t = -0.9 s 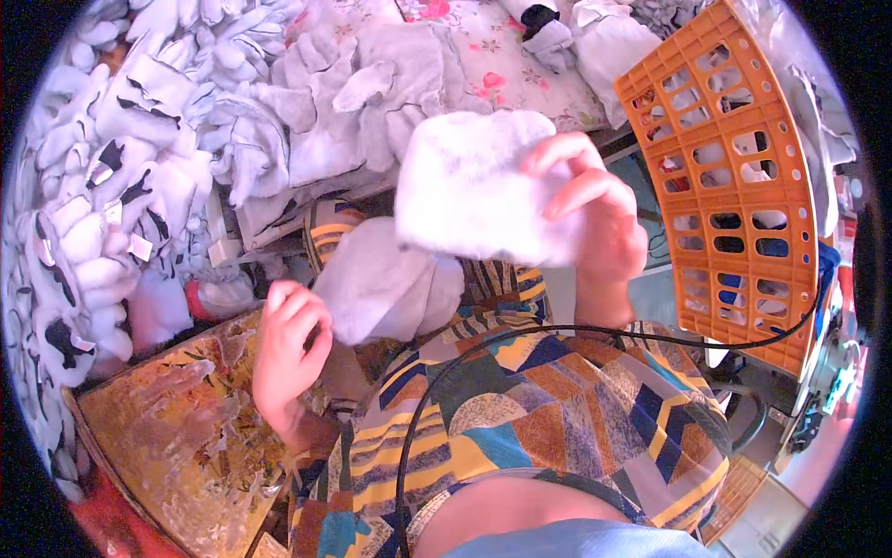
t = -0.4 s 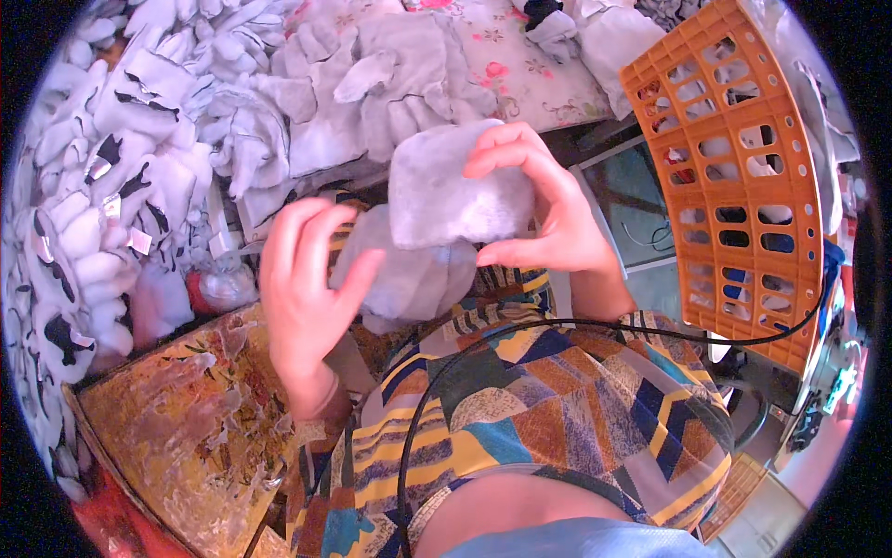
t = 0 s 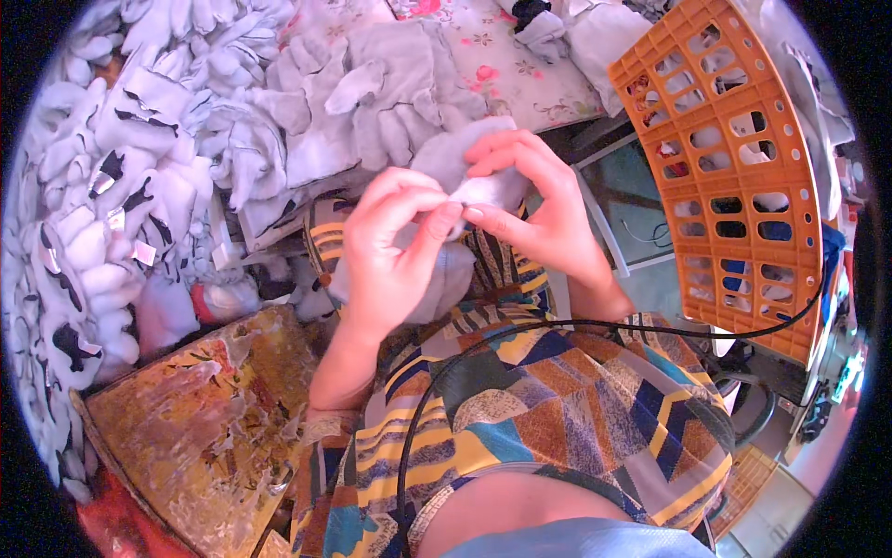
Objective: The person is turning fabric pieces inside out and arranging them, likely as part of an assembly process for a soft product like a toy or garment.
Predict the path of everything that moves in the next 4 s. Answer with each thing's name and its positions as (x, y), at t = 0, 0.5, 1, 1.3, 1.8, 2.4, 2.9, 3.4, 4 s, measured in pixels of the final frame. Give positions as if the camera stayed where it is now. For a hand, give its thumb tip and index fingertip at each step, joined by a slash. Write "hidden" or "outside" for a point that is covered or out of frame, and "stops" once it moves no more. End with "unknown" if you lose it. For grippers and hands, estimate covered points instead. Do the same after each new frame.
grey fleece glove with black lining: (471, 167) (490, 189) (505, 193) (513, 196) (522, 177) (510, 142) (511, 184) (480, 196) (471, 191)
left hand: (453, 205)/(443, 206) (491, 214)/(478, 214) (505, 221)/(496, 221) (544, 256)/(534, 249) (520, 217)/(524, 218) (458, 162)/(433, 144) (483, 246)/(499, 214) (407, 154)/(449, 149) (461, 192)/(446, 160)
right hand: (472, 212)/(482, 173) (513, 212)/(505, 187) (516, 250)/(517, 213) (536, 202)/(537, 190) (541, 184)/(541, 164) (528, 190)/(546, 173) (532, 151)/(546, 129) (559, 193)/(495, 131) (533, 221)/(516, 141)

